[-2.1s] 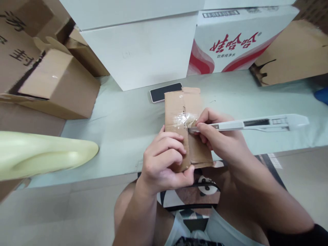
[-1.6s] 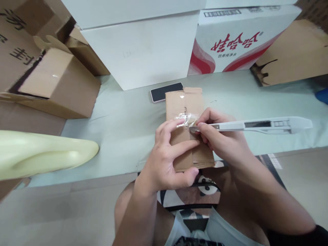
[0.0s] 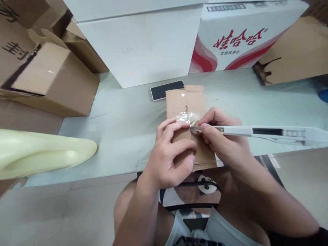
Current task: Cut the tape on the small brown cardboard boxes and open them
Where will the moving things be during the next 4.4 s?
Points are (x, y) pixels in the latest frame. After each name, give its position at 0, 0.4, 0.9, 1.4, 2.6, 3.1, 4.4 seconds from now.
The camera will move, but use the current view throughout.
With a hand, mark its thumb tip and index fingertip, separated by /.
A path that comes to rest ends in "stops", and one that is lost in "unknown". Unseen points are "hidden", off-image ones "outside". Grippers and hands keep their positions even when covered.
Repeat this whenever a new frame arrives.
white utility knife: (260, 133) (261, 134) (259, 133) (250, 135) (258, 131) (259, 126) (278, 126)
left hand: (190, 155)/(196, 153) (188, 156)/(196, 151) (187, 158)/(196, 152) (188, 157)/(195, 152) (189, 157)/(196, 152) (188, 157)/(195, 152) (184, 158)/(190, 150)
right hand: (197, 124)/(203, 133) (199, 126)/(204, 133) (199, 123)/(203, 132) (195, 121)/(198, 127) (200, 114)/(204, 124) (198, 118)/(205, 130) (221, 109)/(227, 118)

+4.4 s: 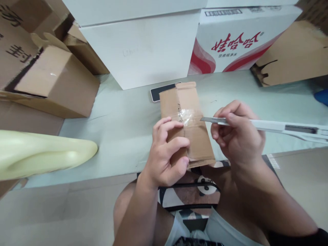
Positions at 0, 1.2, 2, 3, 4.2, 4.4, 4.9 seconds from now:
small brown cardboard box: (187, 125) (200, 130) (199, 129) (207, 133) (212, 138) (213, 135) (210, 135)
white utility knife: (272, 126) (265, 129) (254, 125) (264, 116) (270, 121) (275, 113) (272, 112)
left hand: (183, 158)/(188, 150) (196, 166)/(200, 155) (198, 171)/(200, 156) (205, 178)/(205, 161) (204, 171)/(209, 162) (203, 168)/(210, 160) (203, 165)/(206, 156)
right hand: (218, 111)/(224, 119) (208, 114)/(208, 117) (203, 112)/(203, 116) (205, 111)/(210, 118) (209, 115)/(215, 130) (218, 107)/(218, 117) (226, 103)/(220, 114)

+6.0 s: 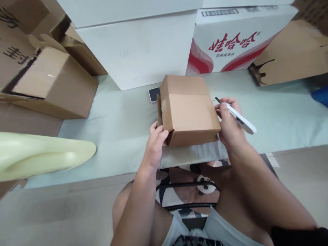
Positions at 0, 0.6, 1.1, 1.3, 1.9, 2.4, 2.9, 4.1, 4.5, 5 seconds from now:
small brown cardboard box: (188, 111) (183, 105) (180, 109) (182, 109) (187, 111) stops
white utility knife: (238, 118) (236, 119) (236, 119) (238, 118) (247, 116) (244, 115) (243, 116) stops
left hand: (167, 130)/(172, 133) (173, 139)/(165, 126) unknown
right hand: (220, 100)/(221, 102) (221, 100)/(213, 104) (226, 99)/(216, 103) (230, 98)/(221, 102) (242, 96)/(227, 104) (237, 97)/(224, 105) (235, 99)/(223, 105) stops

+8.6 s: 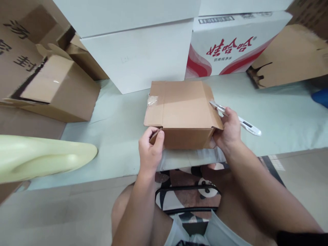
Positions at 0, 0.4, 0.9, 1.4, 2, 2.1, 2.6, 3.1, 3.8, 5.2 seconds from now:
small brown cardboard box: (184, 114) (185, 114) (185, 114) (185, 114) (184, 114) (184, 113) (184, 113) (182, 113) (179, 112) (179, 135)
white utility knife: (237, 119) (237, 119) (237, 119) (237, 119) (236, 119) (236, 120) (237, 120) (241, 122) (230, 131) (257, 127)
left hand: (163, 131)/(161, 138) (164, 131)/(161, 138) (164, 130)/(161, 138) (164, 130)/(161, 138) (164, 130)/(160, 137) (163, 130)/(160, 138) (163, 130)/(160, 137) (152, 129)/(152, 136) (148, 128)/(148, 134) unknown
right hand: (226, 106)/(217, 107) (226, 105)/(217, 107) (226, 105)/(217, 107) (226, 105)/(217, 107) (225, 105)/(215, 107) (226, 105)/(215, 107) (226, 106)/(220, 106) (230, 104)/(227, 108) (201, 125)/(222, 118) (230, 120)/(239, 116)

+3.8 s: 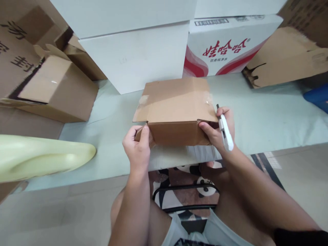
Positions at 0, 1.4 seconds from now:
small brown cardboard box: (175, 111) (176, 134)
white utility knife: (224, 128) (250, 125)
right hand: (197, 123)/(217, 116) (225, 118)/(233, 115)

